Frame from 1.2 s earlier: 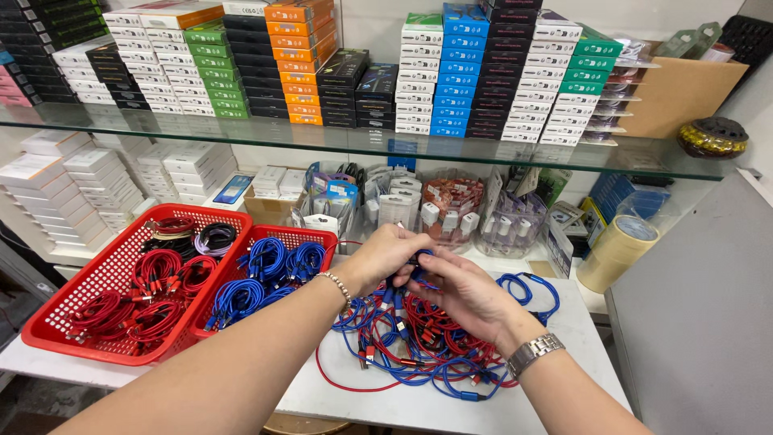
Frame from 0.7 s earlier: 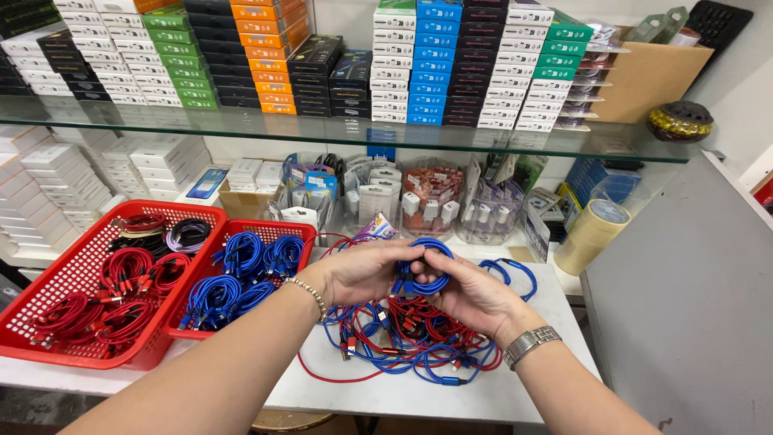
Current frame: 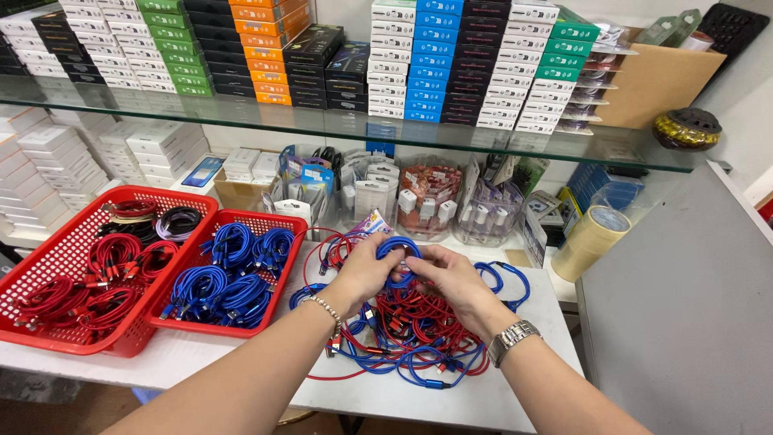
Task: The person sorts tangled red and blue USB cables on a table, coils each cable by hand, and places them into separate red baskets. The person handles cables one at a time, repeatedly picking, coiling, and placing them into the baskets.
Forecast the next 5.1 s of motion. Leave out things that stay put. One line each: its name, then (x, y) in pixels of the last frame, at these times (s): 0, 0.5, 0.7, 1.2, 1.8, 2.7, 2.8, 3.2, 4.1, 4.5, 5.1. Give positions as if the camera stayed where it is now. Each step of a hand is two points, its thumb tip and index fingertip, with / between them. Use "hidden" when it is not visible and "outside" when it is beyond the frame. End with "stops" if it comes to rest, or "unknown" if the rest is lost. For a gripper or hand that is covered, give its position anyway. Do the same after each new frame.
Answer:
blue USB cable: (397, 260) (364, 253) (327, 241) (265, 236) (268, 241) (268, 251) stops
red USB cable: hidden hidden hidden hidden hidden (379, 254) (375, 266) (434, 298) (481, 235) (469, 234) (461, 232)
left hand: (404, 252)/(405, 248) (348, 248)/(345, 243) (315, 245)/(314, 239) (256, 240)/(251, 234) (277, 235)/(268, 223) (376, 213)/(404, 244) (387, 212)/(407, 229) (431, 328)/(448, 339) (452, 244)/(459, 249) (432, 224)/(438, 235) (469, 238)/(469, 252)
right hand: (411, 263)/(408, 258) (383, 254)/(377, 249) (346, 242)/(340, 237) (284, 237)/(290, 228) (310, 239)/(318, 231) (398, 254)/(392, 272) (401, 272)/(390, 290) (451, 236)/(429, 238) (531, 209)/(513, 212) (505, 219)/(488, 223) (483, 224)/(466, 231)

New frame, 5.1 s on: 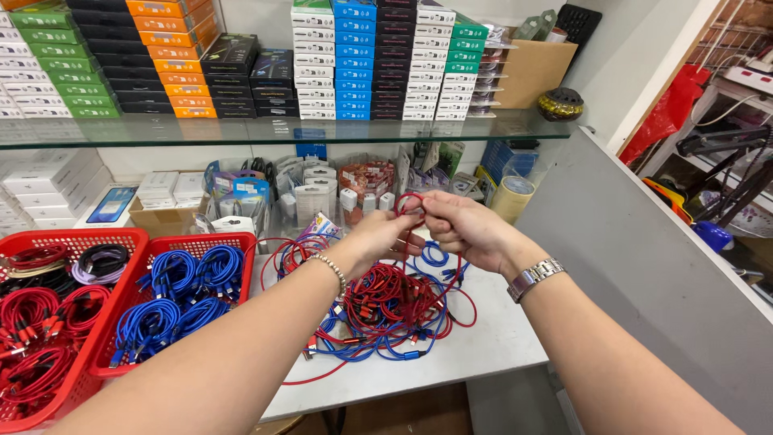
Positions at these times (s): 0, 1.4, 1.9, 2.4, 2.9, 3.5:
red USB cable: (409, 211) (343, 207) (394, 218) (404, 240) (364, 216) (392, 214)
left hand: (416, 216)/(418, 230) (300, 196)/(307, 192) (388, 214)/(388, 215) (399, 254)/(406, 257) (345, 193)/(350, 195) (386, 220)/(381, 204)
right hand: (428, 200)/(415, 209) (467, 235)/(463, 251) (410, 245)/(396, 251) (431, 218)/(418, 233) (400, 220)/(375, 237) (411, 209)/(401, 219)

